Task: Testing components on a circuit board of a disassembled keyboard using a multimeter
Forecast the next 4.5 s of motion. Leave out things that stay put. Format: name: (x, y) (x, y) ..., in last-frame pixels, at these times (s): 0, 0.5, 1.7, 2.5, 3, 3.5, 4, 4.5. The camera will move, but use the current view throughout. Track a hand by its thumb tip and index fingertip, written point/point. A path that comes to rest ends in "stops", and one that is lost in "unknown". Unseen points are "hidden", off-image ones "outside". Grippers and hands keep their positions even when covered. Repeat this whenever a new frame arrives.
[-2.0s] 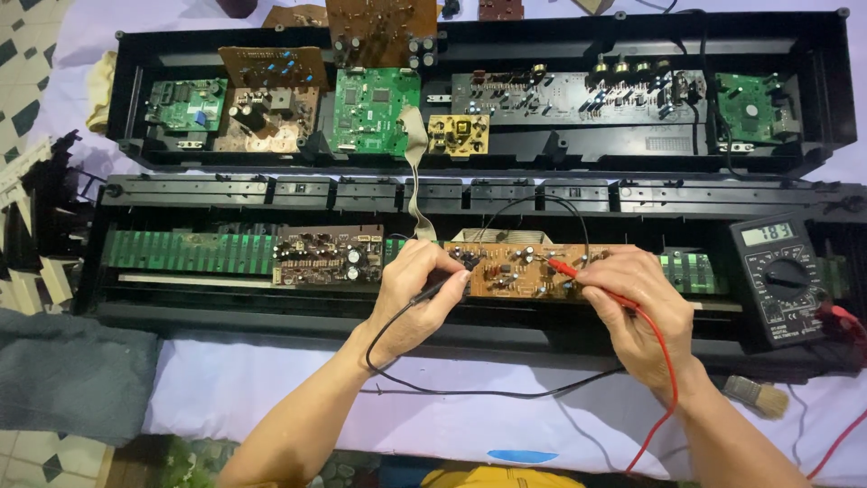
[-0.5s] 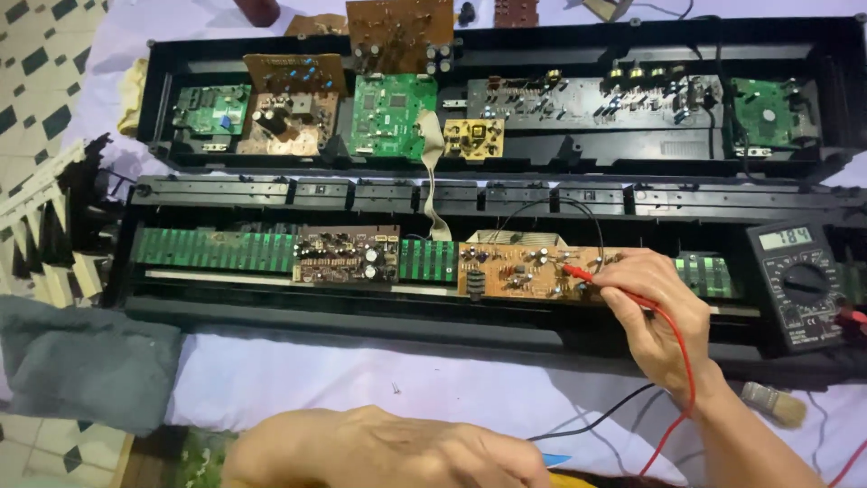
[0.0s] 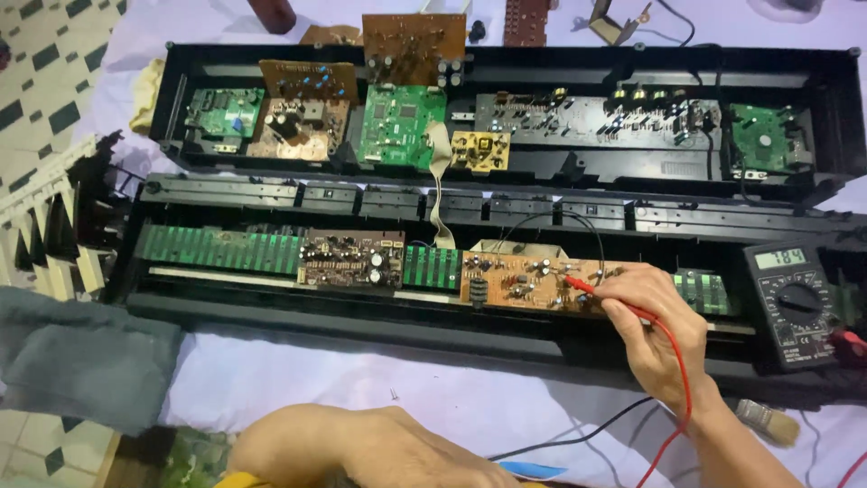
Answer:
red multimeter probe: (607, 298) (607, 299) (608, 300) (609, 298) (608, 299) (623, 300) stops
right hand: (611, 300)/(601, 298) (610, 303)/(600, 299) (612, 303)/(600, 297) (611, 301)/(600, 297) (610, 301)/(602, 297) (630, 300)/(616, 299) (643, 292)/(631, 305) (628, 292)/(619, 306)

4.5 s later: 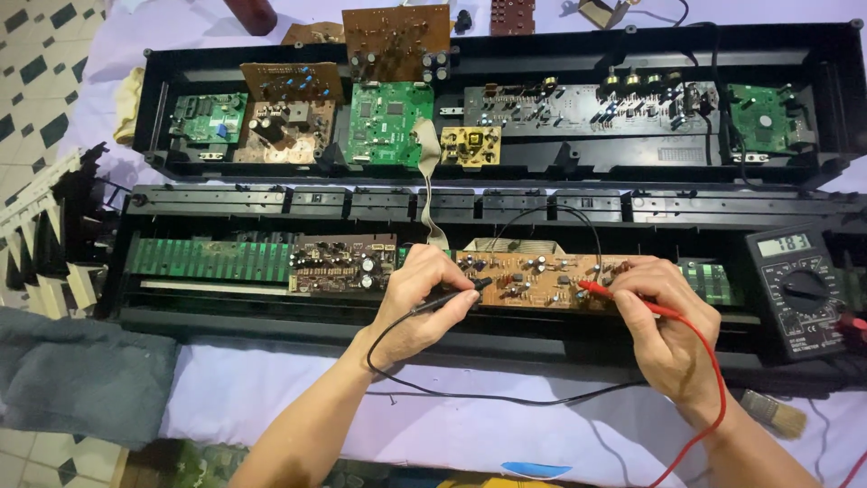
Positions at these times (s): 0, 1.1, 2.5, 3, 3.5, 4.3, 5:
red multimeter probe: (626, 300) (626, 299) (631, 289) (627, 291) (625, 294) (604, 294) (601, 295)
left hand: (477, 294)/(463, 296) (477, 295)/(466, 298) (470, 281)/(460, 288) (473, 281)/(469, 281) stops
right hand: (625, 289)/(617, 303) (623, 288)/(614, 302) (631, 280)/(621, 286) (619, 285)/(611, 285) (615, 287)/(607, 288) (592, 296)/(583, 288) (588, 299)/(580, 289)

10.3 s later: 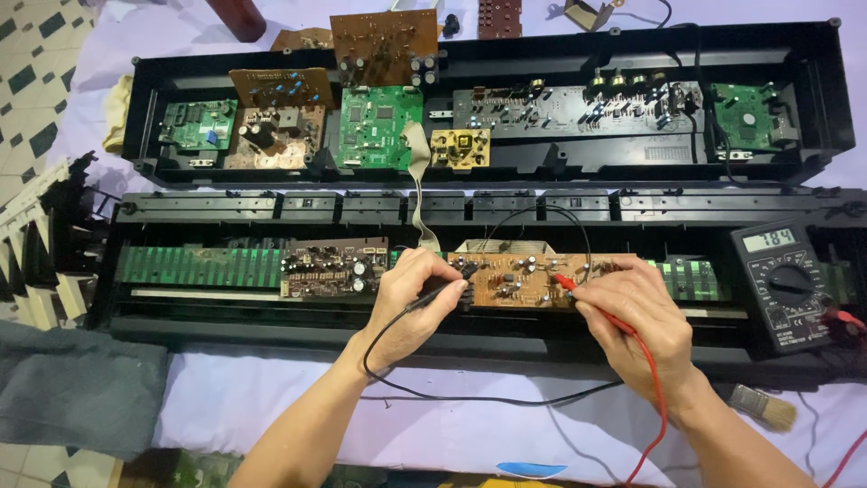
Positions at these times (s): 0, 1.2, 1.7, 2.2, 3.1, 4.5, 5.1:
right hand: (579, 299)/(571, 297) (569, 303)/(563, 297) (570, 303)/(565, 297) (584, 299)/(578, 298) (575, 305)/(571, 302) (582, 306)/(579, 302) (586, 291)/(586, 286)

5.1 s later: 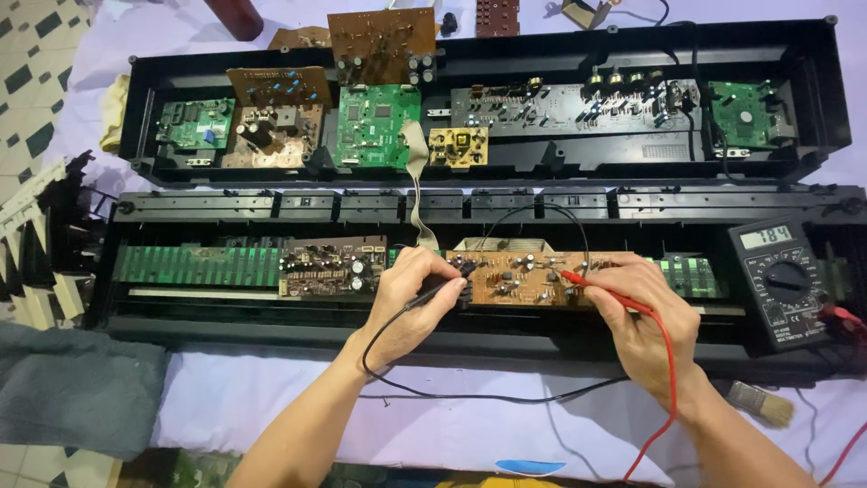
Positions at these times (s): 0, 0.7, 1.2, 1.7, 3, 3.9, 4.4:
red multimeter probe: (606, 291) (602, 301) (596, 302) (592, 306) (597, 302) (598, 301) (603, 299)
right hand: (584, 289)/(584, 283) (583, 296)/(581, 292) (578, 298)/(574, 294) (572, 301)/(568, 297) (581, 300)/(576, 295) (577, 297)/(573, 290) (584, 294)/(581, 293)

